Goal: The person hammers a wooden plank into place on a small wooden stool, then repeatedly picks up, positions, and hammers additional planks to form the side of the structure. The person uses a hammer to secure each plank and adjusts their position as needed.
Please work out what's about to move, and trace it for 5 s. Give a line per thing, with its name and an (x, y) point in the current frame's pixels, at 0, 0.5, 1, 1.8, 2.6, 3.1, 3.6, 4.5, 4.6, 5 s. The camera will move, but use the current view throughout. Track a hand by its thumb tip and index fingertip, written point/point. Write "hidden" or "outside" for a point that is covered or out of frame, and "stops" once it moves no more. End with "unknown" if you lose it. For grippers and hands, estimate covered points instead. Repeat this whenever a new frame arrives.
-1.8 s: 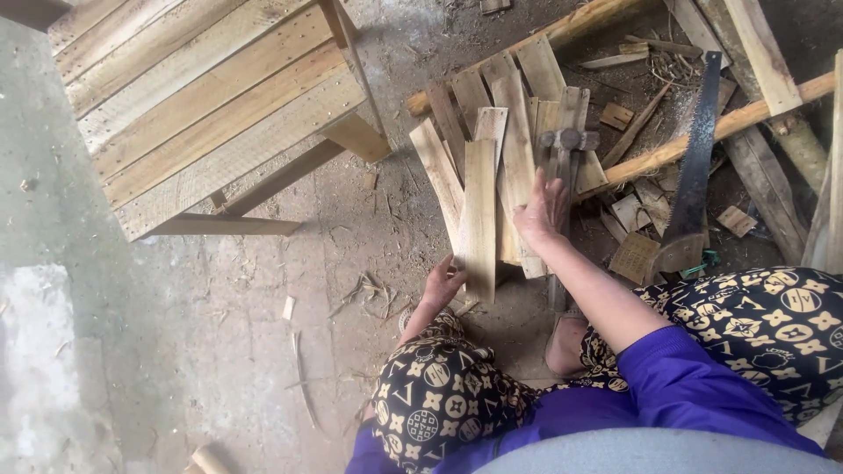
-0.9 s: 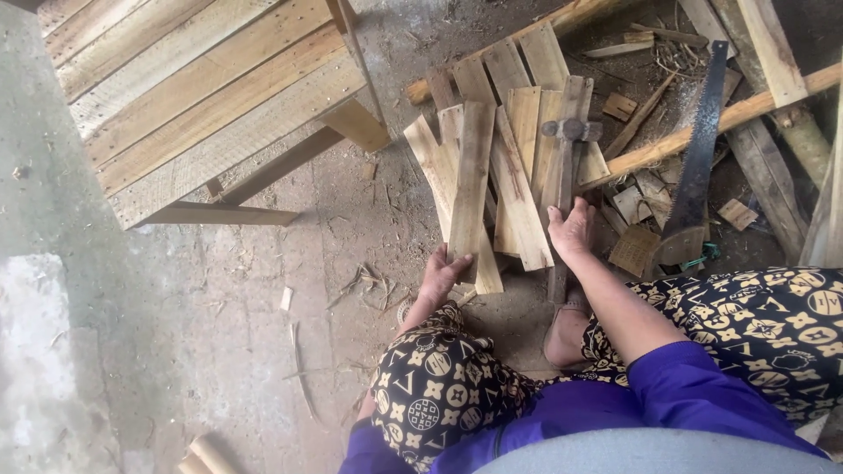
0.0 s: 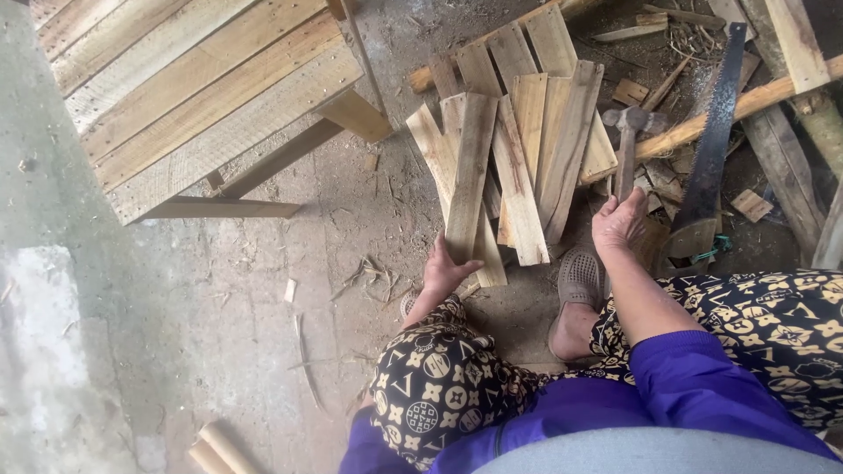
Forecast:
short yellowish plank: (529, 132) (529, 132) (529, 132) (514, 155) (493, 140) (520, 161) (507, 140) (491, 162) (489, 164) (464, 181)
short tan plank: (472, 178) (461, 170) (452, 181) (451, 177) (446, 175) (445, 177) (446, 177) (446, 175) (446, 175) hidden
short pale plank with dark streak: (519, 180) (504, 179) (472, 186) (453, 212) (453, 212) (453, 212) (453, 212) (453, 212) (453, 212) hidden
short grey-brown grained plank: (573, 150) (573, 150) (573, 150) (540, 142) (475, 145) (483, 164) (483, 164) hidden hidden hidden
short plank with whitish edge: (552, 138) (552, 138) (552, 138) (534, 144) (507, 136) (532, 138) (535, 114) (509, 141) (506, 142) (505, 149)
left hand: (482, 265)/(446, 233) (470, 264)/(460, 240) (458, 249)/(475, 250) (464, 248)/(463, 249) (464, 250)/(463, 257) (461, 247)/(459, 250) (459, 251)/(457, 256) (467, 250)/(461, 250) (464, 251)/(459, 251) (472, 264)/(469, 265)
right hand: (611, 198)/(633, 187) (516, 215)/(533, 194) (494, 214)/(498, 207) (511, 193)/(538, 193) (485, 191)/(496, 176) (535, 198)/(547, 174) (517, 195)/(527, 180) (524, 203)/(525, 190) (517, 202)/(520, 192) (484, 201)/(489, 194)

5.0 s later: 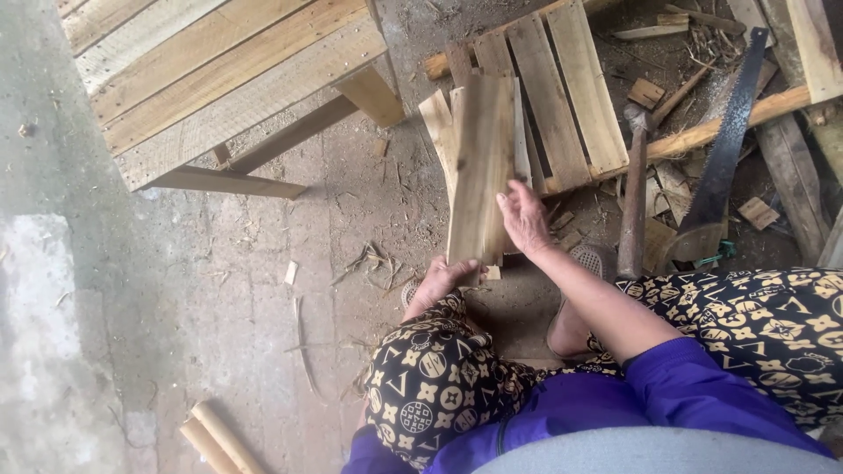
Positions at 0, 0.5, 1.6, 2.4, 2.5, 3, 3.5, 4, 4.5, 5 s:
long golden-brown plank: hidden hidden outside outside outside outside outside (824, 153) (675, 104) (561, 110)
short yellowish plank: (479, 171) (507, 178) (541, 86) (512, 162) (519, 161) (529, 165) (523, 167) (512, 166) (514, 141) (514, 141)
left hand: (482, 256)/(478, 257) (479, 269)/(480, 259) (544, 154)/(531, 138) (511, 202)/(500, 185) (517, 206)/(502, 185) (531, 220)/(504, 201) (521, 214)/(505, 202) (508, 211)/(490, 198) (647, 170)/(635, 155) (574, 171)/(568, 161)
right hand: (497, 193)/(501, 187) (512, 189)/(505, 195) (768, 277)/(770, 264) (826, 278)/outside (838, 276)/outside outside (834, 275)/(831, 289) (777, 248)/(769, 248) (695, 211)/(683, 187) (670, 204)/(658, 196)

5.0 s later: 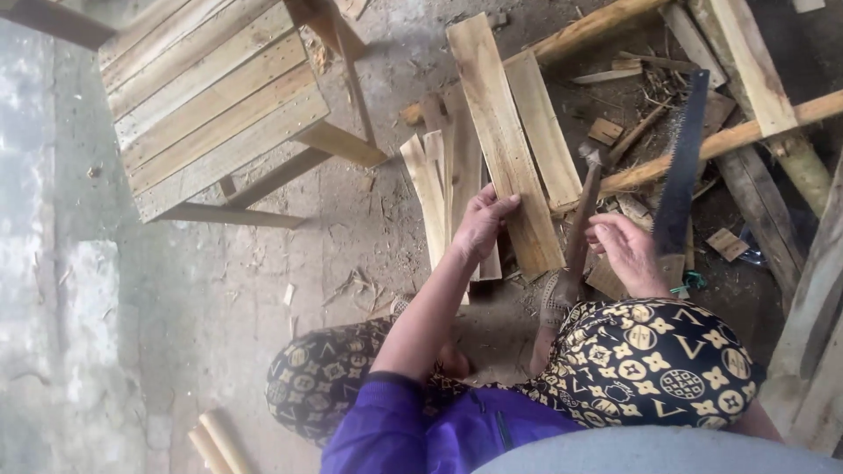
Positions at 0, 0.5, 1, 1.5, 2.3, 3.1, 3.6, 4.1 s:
long golden-brown plank: (503, 145) (467, 156) (544, 176) (514, 189) (458, 175) (464, 174) (472, 176) (469, 179)
left hand: (515, 199)/(512, 190) (475, 204)/(472, 198) (494, 231)/(502, 223) (475, 230)/(475, 228) (451, 207)/(446, 200) (452, 209)/(448, 200) (457, 216)/(451, 209) (458, 216)/(453, 208)
right hand: (597, 228)/(590, 221) (599, 244)/(597, 234) (592, 156)/(615, 91) (591, 164)/(594, 137) (569, 230)/(601, 212) (569, 230)/(601, 210) (570, 231)/(602, 210) (578, 237)/(601, 211)

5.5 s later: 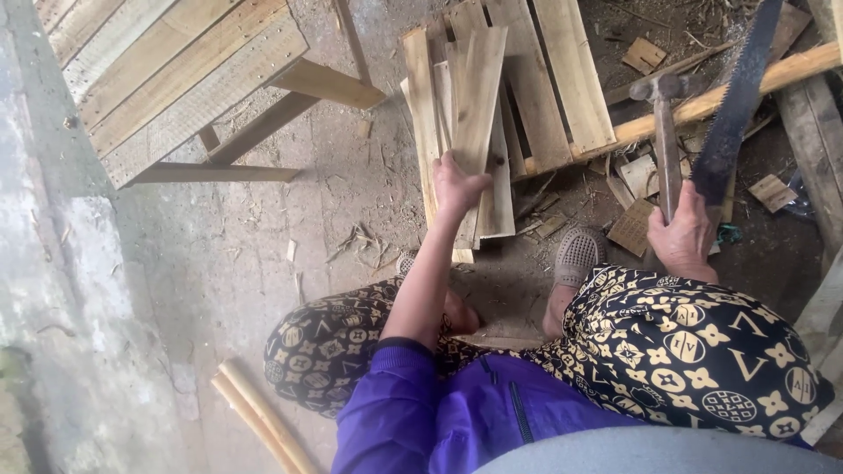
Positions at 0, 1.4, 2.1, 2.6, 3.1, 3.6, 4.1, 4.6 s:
hammer with wooden handle: (665, 145) (668, 160) (688, 132) (684, 182) (656, 171) (663, 171) (669, 160) (666, 162)
short yellowish plank: hidden (503, 115) (487, 122) (529, 130) (534, 136) (536, 146) (544, 147) (543, 147)
left hand: (489, 181)/(459, 157) (504, 142)/(534, 113) (520, 125)/(517, 123) (556, 124)/(554, 124) (570, 178)/(551, 171) (509, 180)/(517, 135) (519, 184)/(523, 138) (519, 183)/(523, 138)
right hand: (657, 209)/(683, 180) (636, 194)/(648, 186) (669, 192)/(678, 190) (654, 220)/(660, 224) (639, 206)/(651, 210) (650, 206)/(660, 200) (657, 195)/(667, 195) (651, 197)/(662, 195)

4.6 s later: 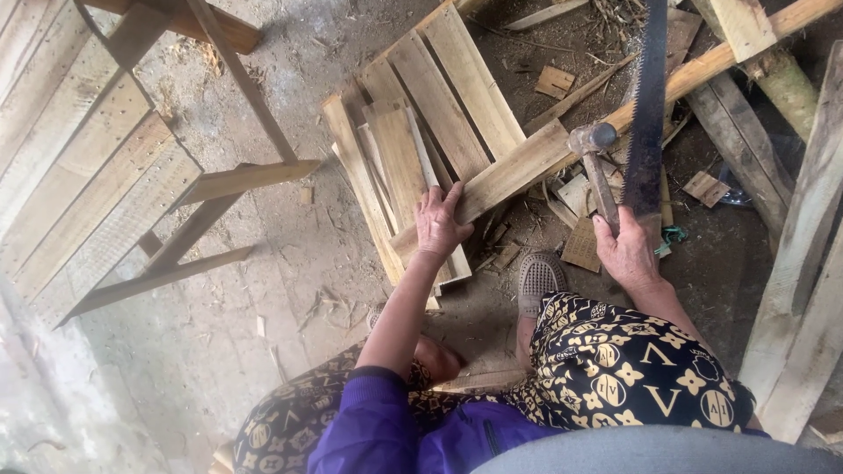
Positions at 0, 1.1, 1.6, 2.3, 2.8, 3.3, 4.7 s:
hammer with wooden handle: (601, 184) (587, 167) (610, 186) (614, 206) (598, 224) (594, 217) (594, 217)
short yellowish plank: (482, 191) (483, 194) (485, 190) (461, 197) (456, 201) (445, 201) (513, 176)
left hand: (468, 229)/(460, 186) (467, 229)/(462, 187) (472, 230)/(463, 186) (444, 222)/(446, 181) (415, 232)/(372, 218) (393, 255)/(375, 250) (422, 248)/(418, 242)
right hand: (594, 222)/(604, 217) (586, 202)/(600, 196) (604, 209)/(607, 225) (593, 221)/(603, 232) (561, 213)/(570, 200) (511, 211)/(490, 176) (519, 252)/(536, 215)

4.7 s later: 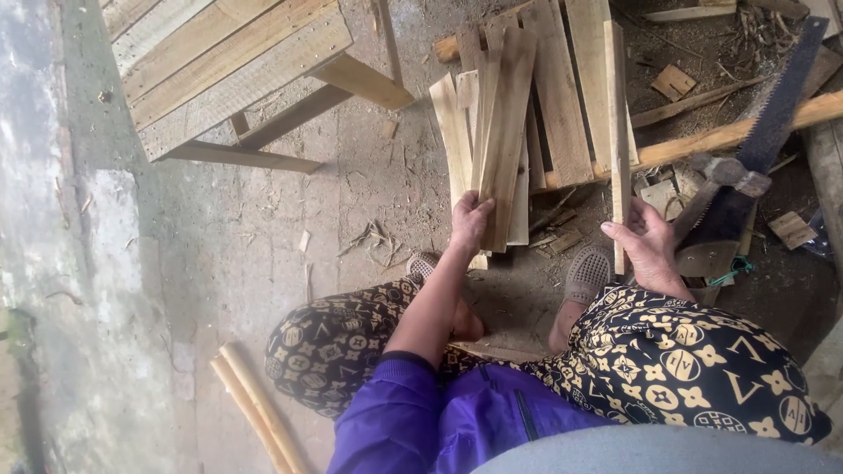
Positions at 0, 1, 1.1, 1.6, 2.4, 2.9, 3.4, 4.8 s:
long golden-brown plank: (507, 136) (555, 130) (561, 133) (573, 134) (560, 129) (562, 125) (559, 122) (582, 155)
short yellowish plank: (618, 147) (592, 143) (599, 146) (597, 149) (584, 140) (585, 138) (583, 132) (568, 154)
left hand: (495, 199)/(491, 194) (577, 195)/(563, 175) (577, 192)/(561, 174) (596, 190)/(573, 173) (577, 181)/(570, 172) (594, 173)/(587, 175) (585, 162)/(581, 173) (613, 184)/(627, 120)
right hand: (597, 224)/(622, 195) (586, 186)/(587, 180) (597, 186)/(593, 180) (587, 193)/(599, 183) (578, 196)/(609, 182) (579, 187)/(605, 177) (597, 172)/(595, 165) (654, 135)/(662, 142)

